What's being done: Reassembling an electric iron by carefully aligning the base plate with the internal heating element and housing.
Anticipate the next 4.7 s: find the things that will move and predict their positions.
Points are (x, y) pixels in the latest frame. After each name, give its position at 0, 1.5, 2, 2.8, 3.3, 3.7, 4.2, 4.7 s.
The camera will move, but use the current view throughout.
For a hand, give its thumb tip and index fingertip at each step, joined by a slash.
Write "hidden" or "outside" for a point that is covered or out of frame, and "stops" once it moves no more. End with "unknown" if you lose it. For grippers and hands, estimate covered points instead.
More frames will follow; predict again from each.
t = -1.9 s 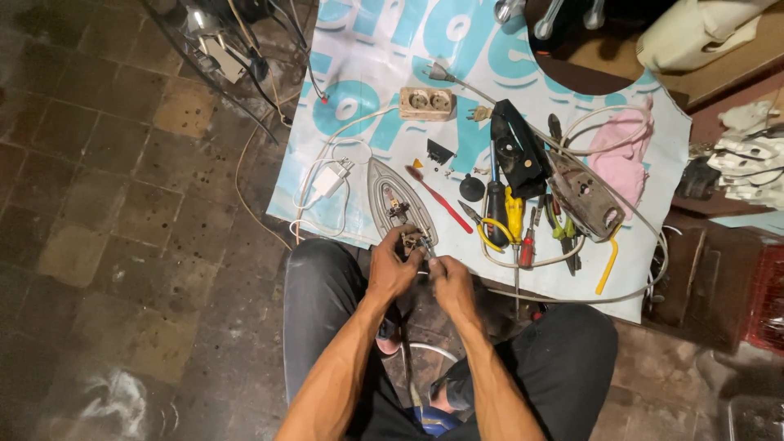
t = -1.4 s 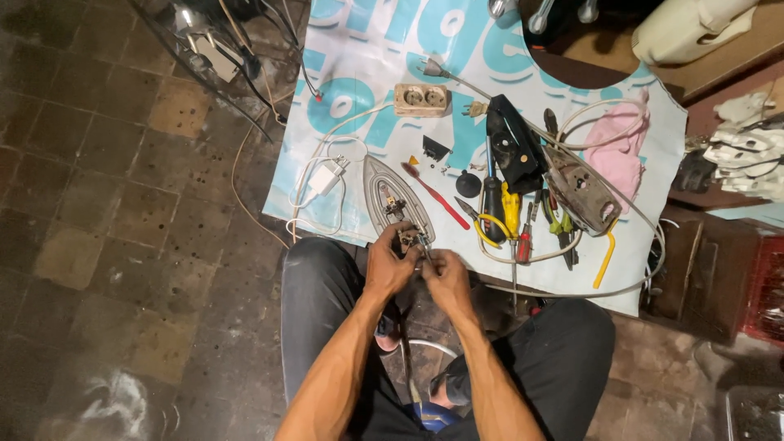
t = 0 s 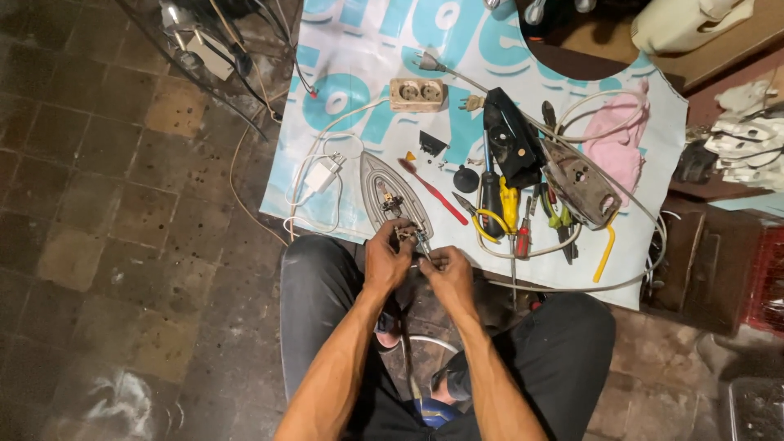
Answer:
red-handled pliers: (428, 252) (443, 286) (465, 308) (477, 319) (572, 249) (611, 241) (595, 255) (595, 255)
left hand: (412, 240)/(409, 223) (418, 245)/(416, 223) (398, 251)/(391, 218) (399, 318)/(395, 298) (369, 280)/(371, 271) (377, 245)/(378, 242) (341, 239)/(340, 235) (325, 225)/(327, 220)
right hand: (422, 262)/(431, 258) (422, 246)/(420, 254) (446, 272)/(446, 277) (472, 281)/(470, 282) (548, 245)/(535, 231) (573, 229)/(579, 221) (440, 204)/(434, 194) (409, 216)/(411, 210)

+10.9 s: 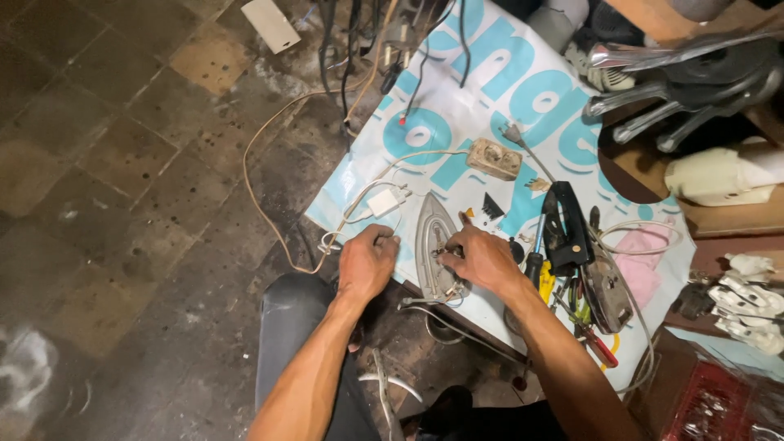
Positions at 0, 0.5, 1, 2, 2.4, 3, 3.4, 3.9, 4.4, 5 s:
gray power plug with cord: (512, 132) (523, 124) (549, 137) (530, 157) (525, 157) stops
left hand: (396, 242)/(392, 238) (403, 233)/(401, 231) (395, 229)/(394, 228) (349, 218)/(346, 214) stops
right hand: (439, 258)/(447, 248) (527, 142)/(527, 133) (545, 148)/(540, 133) (529, 166)/(528, 162) (526, 162)/(525, 167) (528, 164)/(524, 167) (529, 166)/(526, 166) (527, 166)/(523, 167) (527, 166)/(524, 167) (528, 172)/(524, 171)

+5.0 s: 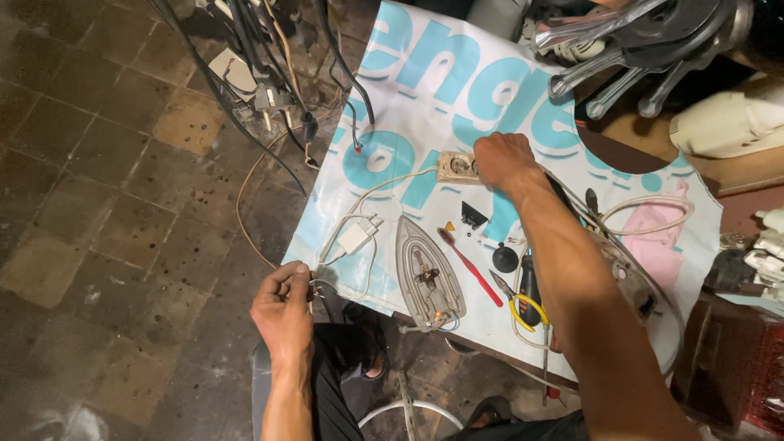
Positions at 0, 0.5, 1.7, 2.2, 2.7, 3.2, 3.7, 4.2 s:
gray power plug with cord: (480, 165) (481, 165) (480, 167) (480, 167) (478, 166) (499, 152) (535, 162) (534, 165)
left hand: (303, 273)/(304, 267) (304, 273)/(304, 266) (306, 268)/(302, 263) (306, 268)/(303, 263) (307, 267)/(302, 263) (398, 278)/(408, 260) (430, 275)/(432, 270) (432, 280)/(432, 279)
right hand: (498, 173)/(494, 172) (498, 169)/(494, 169) (493, 158)/(488, 168) (494, 164)/(489, 172) (493, 166)/(487, 172) (508, 156)/(505, 146) (541, 167)/(542, 153) (540, 170)/(542, 156)

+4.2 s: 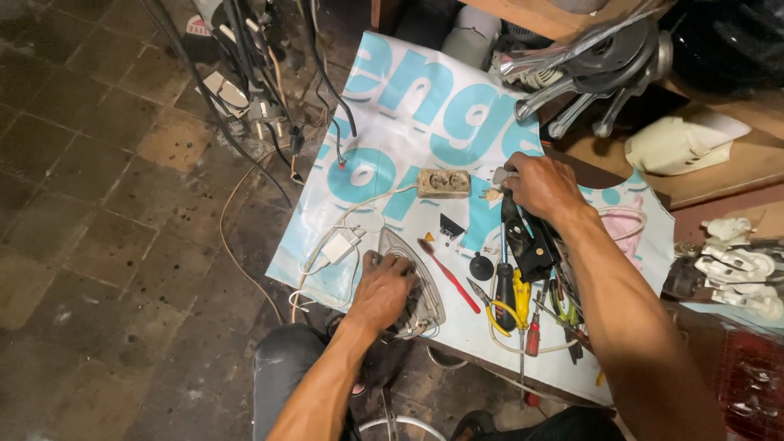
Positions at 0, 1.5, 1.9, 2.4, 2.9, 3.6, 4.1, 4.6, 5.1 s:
gray power plug with cord: (503, 178) (461, 178) (456, 177) (453, 176) (454, 177) (471, 165) (566, 175) (562, 222) (562, 222)
left hand: (412, 286)/(412, 285) (272, 232)/(277, 234) (268, 229)/(273, 232) (268, 230)/(274, 233) (268, 229)/(277, 233) (269, 228)/(276, 231) (259, 265)/(264, 260) (409, 414)/(434, 392) outside
right hand: (509, 182)/(511, 169) (469, 180)/(470, 180) (467, 178)/(469, 184) (466, 173)/(468, 184) (464, 183)/(472, 185) (480, 175)/(484, 151) (564, 188)/(569, 167) (420, 397)/(426, 374) (444, 418)/(445, 387)

